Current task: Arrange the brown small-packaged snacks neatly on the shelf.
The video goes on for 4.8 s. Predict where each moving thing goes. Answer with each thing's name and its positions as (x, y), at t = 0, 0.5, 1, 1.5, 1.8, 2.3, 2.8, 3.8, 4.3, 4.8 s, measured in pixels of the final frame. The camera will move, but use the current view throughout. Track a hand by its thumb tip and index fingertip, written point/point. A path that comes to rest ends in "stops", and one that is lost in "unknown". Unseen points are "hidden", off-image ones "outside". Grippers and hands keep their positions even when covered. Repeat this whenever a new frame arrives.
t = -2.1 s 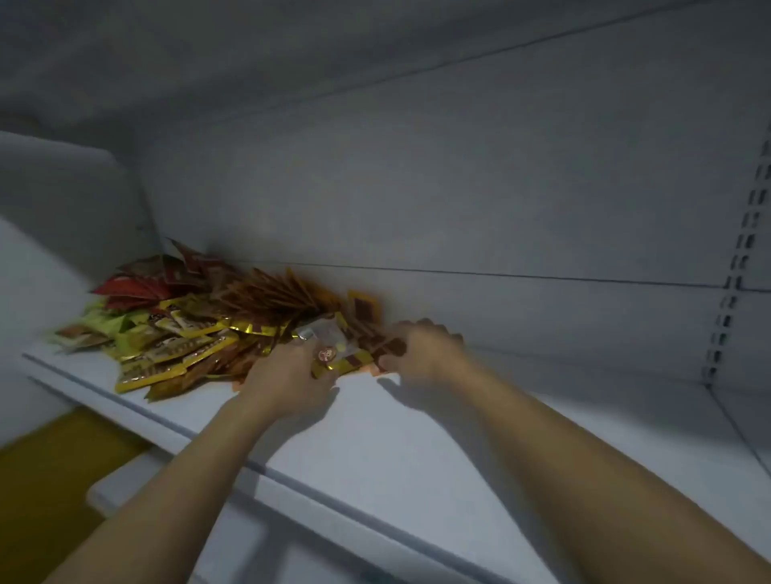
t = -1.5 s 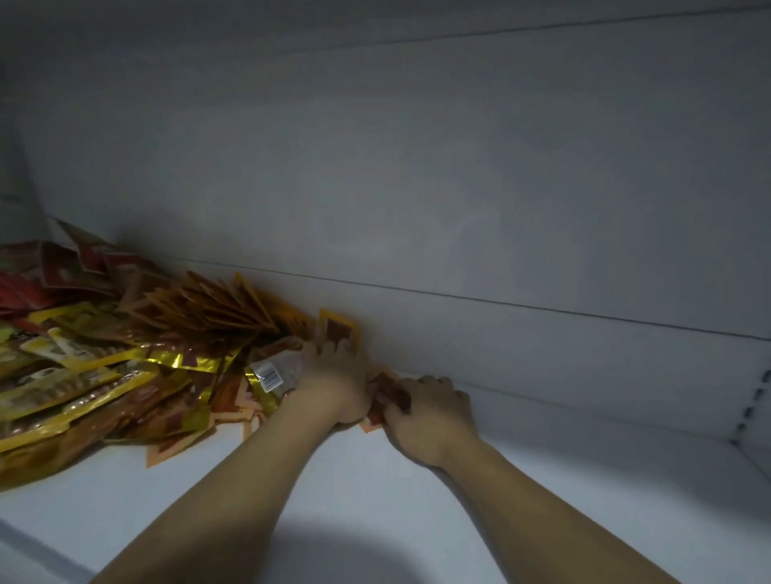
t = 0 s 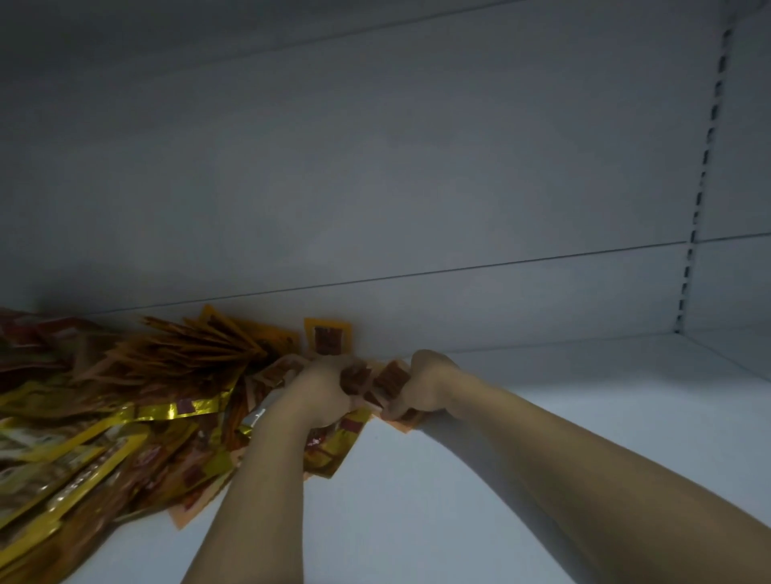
small brown snack packet: (390, 384) (426, 382) (437, 335) (437, 356) (434, 353) (434, 317) (447, 318) (595, 290) outside hidden
small brown snack packet: (404, 415) (447, 412) (433, 392) (420, 373) (421, 362) (422, 344) (424, 326) (549, 296) outside hidden
small brown snack packet: (355, 379) (366, 377) (397, 388) (404, 383) (406, 380) (398, 337) (386, 321) (523, 305) outside hidden
small brown snack packet: hidden hidden hidden hidden hidden hidden hidden (507, 277) outside hidden
left hand: (369, 393)/(362, 355) (377, 388)/(356, 369) (398, 369)/(400, 359) (424, 392)/(408, 376) (419, 388)/(423, 374) (428, 350)/(436, 335) (409, 339)/(407, 322) (579, 317)/(549, 284) outside unknown
right hand: (377, 416)/(405, 393) (426, 416)/(444, 396) (425, 348)/(438, 345) (422, 356)/(429, 369) (422, 354)/(418, 360) (434, 331)/(441, 313) (444, 324)/(449, 320) (577, 294)/(574, 299) outside unknown

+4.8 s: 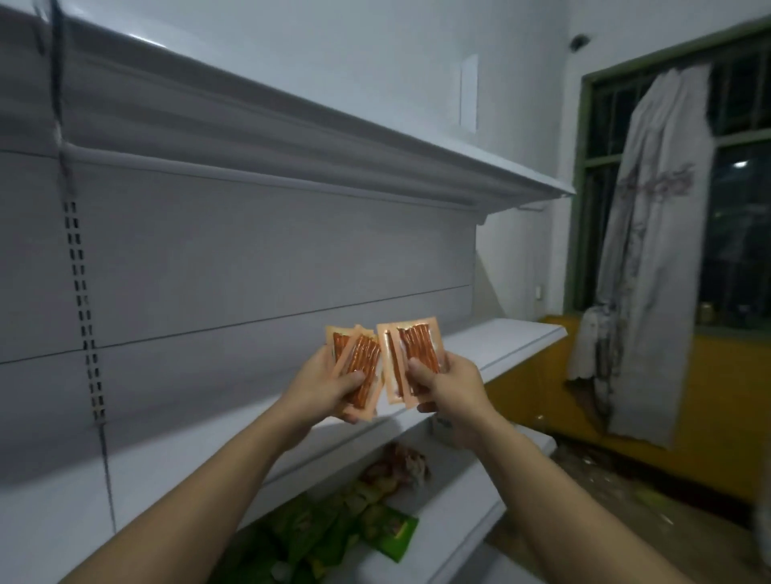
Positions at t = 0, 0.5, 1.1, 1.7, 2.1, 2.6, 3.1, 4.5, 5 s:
small brown snack packet: (419, 355) (542, 346) (519, 313) (523, 296) (509, 295) (474, 283) (464, 316) (463, 328) (469, 325)
small brown snack packet: (395, 362) (518, 353) (503, 319) (505, 302) (491, 302) (459, 292) (441, 315) (454, 326) (455, 324)
small brown snack packet: (361, 367) (478, 348) (474, 313) (487, 304) (484, 305) (453, 297) (431, 320) (441, 331) (442, 332)
small brown snack packet: (340, 344) (463, 326) (462, 298) (479, 291) (482, 293) (452, 283) (430, 307) (443, 316) (443, 316)
left hand: (366, 371)/(364, 356) (479, 348)/(480, 340) (475, 311)/(475, 307) (490, 303)/(490, 298) (490, 302)/(492, 298) (471, 293)/(461, 288) (446, 315)/(434, 312) (457, 327)/(448, 324) (459, 324)/(449, 326)
right hand: (409, 360)/(409, 362) (534, 344)/(532, 343) (518, 311)/(515, 313) (520, 295)/(515, 297) (500, 295)/(498, 297) (466, 286)/(470, 294) (454, 322)/(463, 318) (462, 331)/(453, 329) (464, 328)/(455, 330)

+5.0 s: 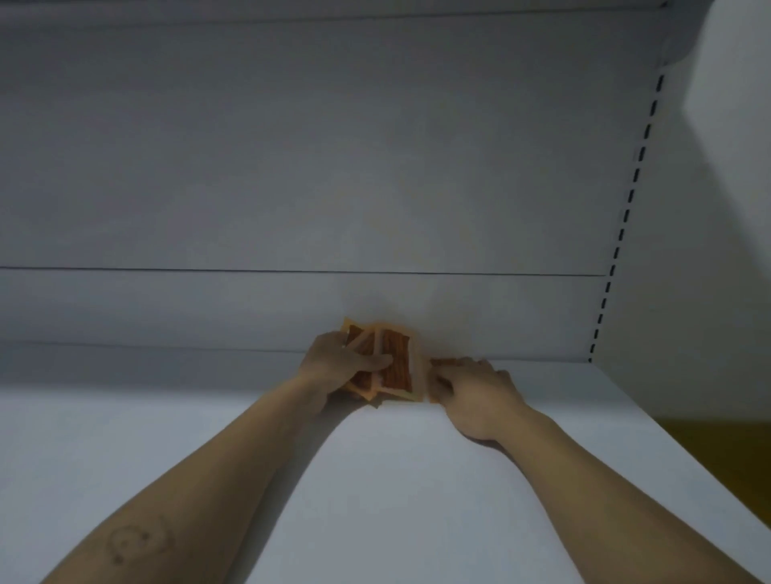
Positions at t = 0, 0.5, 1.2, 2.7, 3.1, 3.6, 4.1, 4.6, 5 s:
small brown snack packet: (396, 362) (405, 367) (392, 377) stops
small brown snack packet: (363, 367) (371, 367) (372, 337) (341, 381) (336, 375) stops
small brown snack packet: (353, 334) (354, 340) (337, 315) (407, 353) (333, 343) (299, 373) (308, 364) stops
left hand: (394, 367)/(378, 360) (386, 352)/(374, 370) (366, 333)/(350, 322) (380, 324)/(382, 333) (327, 345)/(317, 319) (297, 357)/(299, 338) (333, 382)/(340, 365) (353, 393)/(372, 366) (356, 389)/(368, 356)
right hand: (435, 379)/(428, 371) (434, 379)/(431, 372) (435, 353)/(437, 341) (418, 349)/(420, 342) (423, 349)/(419, 333) (453, 367)/(445, 369) (408, 396)/(406, 370) (400, 392)/(401, 370) (408, 384)/(415, 352)

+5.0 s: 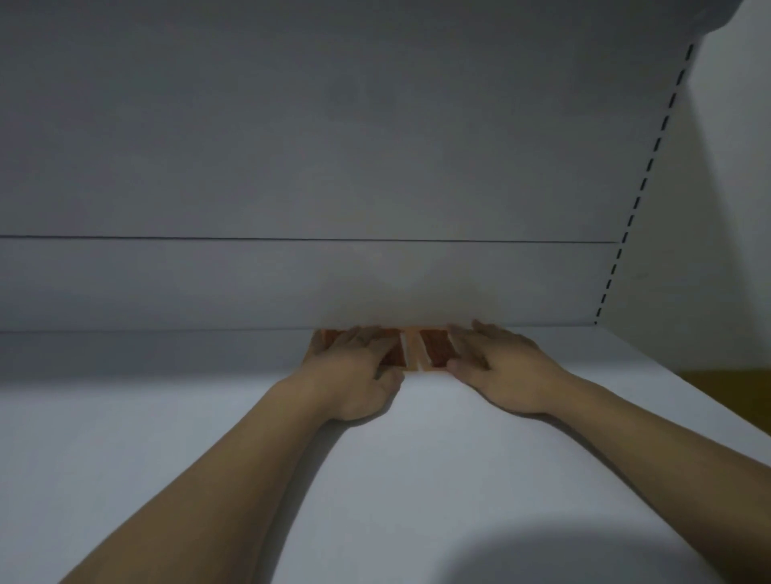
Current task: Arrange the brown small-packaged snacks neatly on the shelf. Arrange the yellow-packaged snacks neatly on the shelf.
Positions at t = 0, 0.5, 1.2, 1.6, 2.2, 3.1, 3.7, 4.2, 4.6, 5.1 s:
small brown snack packet: (483, 344) (490, 349) (484, 338) (484, 341) (484, 347) (474, 357) (474, 357) (474, 357) hidden hidden
small brown snack packet: (330, 341) (330, 341) (330, 341) (334, 343) (339, 347) (351, 348) (351, 348) (351, 348) hidden hidden
left hand: (399, 366)/(400, 331) (447, 383)/(443, 351) (380, 354)/(392, 339) (381, 347)/(389, 324) (342, 359)/(350, 343) (391, 362)/(388, 324) (309, 336)/(281, 282) outside unknown
right hand: (449, 357)/(446, 325) (482, 347)/(464, 343) (441, 356)/(419, 344) (449, 344)/(436, 324) (465, 351)/(458, 342) (467, 341)/(458, 322) (350, 316)/(346, 256) outside unknown

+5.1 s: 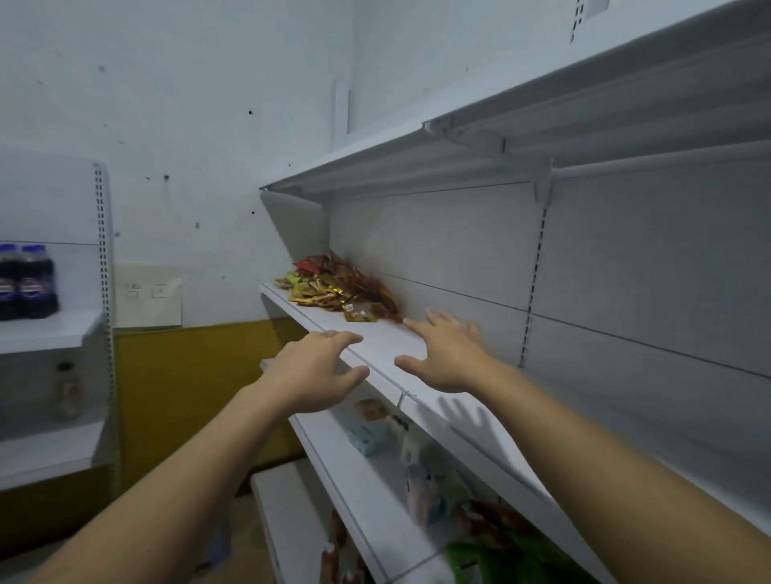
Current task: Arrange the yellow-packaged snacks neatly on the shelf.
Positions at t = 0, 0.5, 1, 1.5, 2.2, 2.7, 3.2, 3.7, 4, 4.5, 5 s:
yellow foil snack pouch: (360, 312) (360, 312) (360, 312) (360, 312) (356, 316) (380, 298) (358, 303) (355, 306) (358, 305) (376, 298) (385, 308)
yellow foil snack pouch: hidden hidden hidden hidden hidden hidden (335, 298) (333, 300) (330, 291) (343, 297) (355, 298)
left hand: (372, 364)/(365, 329) (342, 308)/(338, 289) (332, 297)/(333, 285) (327, 291)/(330, 282) (348, 317)/(359, 309) (347, 304)/(357, 298) (331, 306)/(341, 289) (327, 307)/(334, 294) (328, 288)/(325, 292) (353, 303)/(364, 299) (362, 311)/(355, 309)
right hand: (393, 354)/(402, 313) (360, 307)/(370, 284) (351, 298)/(362, 282) (346, 298)/(361, 286) (341, 313)/(364, 310) (373, 299)/(384, 292) (346, 309)/(358, 302) (340, 310)/(360, 300) (346, 308)/(367, 291) (377, 289)/(373, 293) (380, 301)/(379, 299)

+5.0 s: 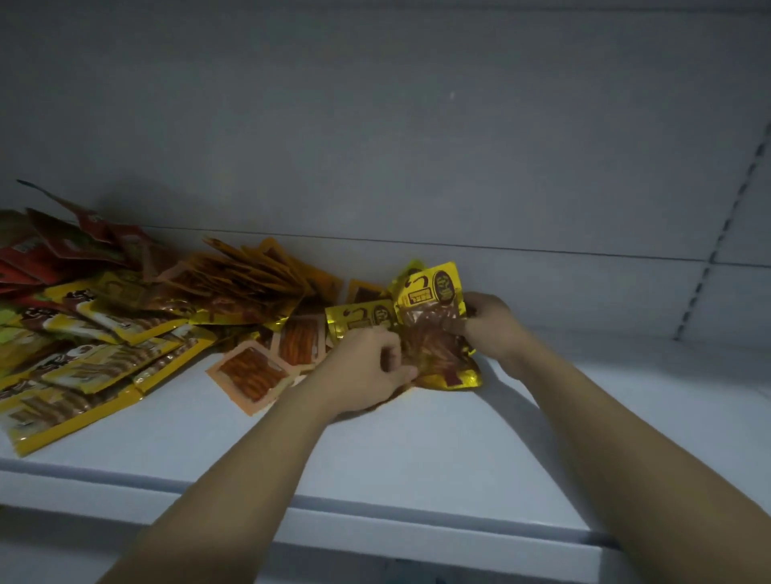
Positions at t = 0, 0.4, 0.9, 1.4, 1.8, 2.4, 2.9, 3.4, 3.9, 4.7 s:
yellow foil snack pouch: (436, 328) (438, 339) (436, 336) (437, 316) (444, 322) (388, 320) (392, 325) (524, 285) outside hidden
yellow foil snack pouch: (364, 334) (362, 350) (373, 330) (366, 314) (389, 324) (366, 301) (377, 304) (460, 291) outside outside
yellow foil snack pouch: (407, 283) (409, 288) (411, 295) (413, 301) hidden hidden hidden (434, 286) outside outside
left hand: (416, 362)/(394, 366) (401, 367)/(356, 335) (397, 365)/(404, 323) (377, 328)/(368, 306) (393, 339)/(386, 313) (404, 343)/(372, 315) (407, 345)/(375, 295) (485, 312)/(464, 294) outside unknown
right hand: (433, 317)/(434, 313) (442, 332)/(437, 326) (441, 333)/(435, 324) (440, 316)/(433, 295) (436, 318)/(431, 306) (376, 365)/(406, 312) (387, 370)/(399, 320) (509, 328)/(512, 303) outside unknown

